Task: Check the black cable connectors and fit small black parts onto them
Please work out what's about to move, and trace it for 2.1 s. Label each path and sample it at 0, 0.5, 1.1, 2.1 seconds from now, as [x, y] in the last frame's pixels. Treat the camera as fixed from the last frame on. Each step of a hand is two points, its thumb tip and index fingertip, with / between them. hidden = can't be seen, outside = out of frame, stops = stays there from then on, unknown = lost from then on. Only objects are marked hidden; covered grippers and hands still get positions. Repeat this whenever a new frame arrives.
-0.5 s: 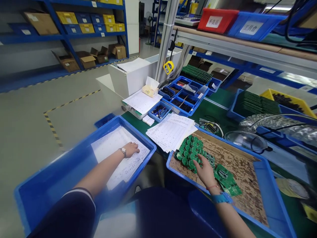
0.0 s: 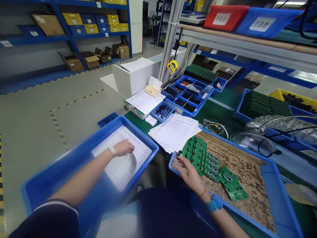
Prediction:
thin bunch of white printed forms: [121, 157] [113, 158] [127, 151] [69, 153]
left hand: [132, 151]/[132, 153] [126, 142]/[125, 145] [135, 144]/[137, 145] [75, 150]/[63, 150]
right hand: [178, 167]/[177, 157] [174, 175]/[172, 163] [183, 184]/[180, 172] [189, 129]/[188, 129]

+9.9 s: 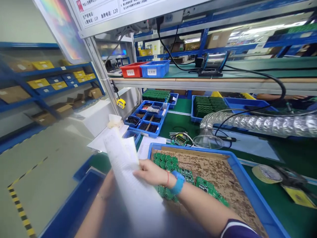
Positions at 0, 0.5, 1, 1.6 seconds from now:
thick stack of paper forms: [133, 182] [109, 153] [108, 163] [119, 166]
left hand: [118, 169]/[121, 163] [100, 163]/[99, 157] [96, 167]/[95, 161] [109, 171]/[109, 165]
right hand: [135, 173]/[133, 172] [130, 157]/[128, 154] [130, 163]/[124, 161] [132, 166]/[131, 161]

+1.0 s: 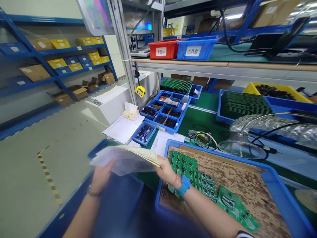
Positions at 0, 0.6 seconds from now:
thick stack of paper forms: [126, 159] [136, 162]
left hand: [114, 161]/[113, 153] [127, 166]/[126, 158]

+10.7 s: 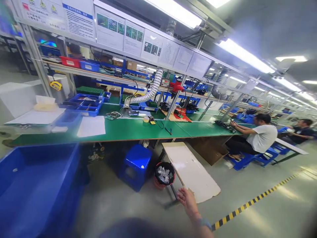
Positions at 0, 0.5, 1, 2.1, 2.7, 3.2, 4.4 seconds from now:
stack of white and yellow forms: [92, 126] [92, 126] [92, 126] [96, 128] [112, 111] [111, 113] [111, 122]
right hand: [180, 186]/[180, 188] [159, 157]/[160, 161] [137, 128]/[137, 131] [105, 120]/[106, 123] [113, 110]/[112, 112] [118, 108]/[116, 111] [116, 116]/[115, 118]

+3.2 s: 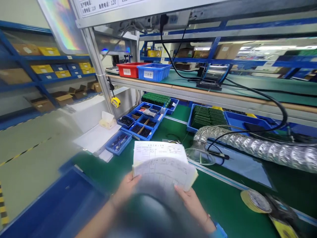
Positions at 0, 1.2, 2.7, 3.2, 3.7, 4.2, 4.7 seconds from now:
stack of white and yellow forms: [161, 169] [157, 180] hidden [129, 169] stops
green circuit board with black and white cables: [173, 141] [173, 141] [169, 150] [153, 158] outside hidden hidden
left hand: [140, 176]/[144, 169] [144, 185]/[145, 180] unknown
right hand: [176, 186]/[170, 179] [168, 196]/[166, 190] [176, 139]/[175, 138] [155, 151]/[153, 151] outside outside unknown

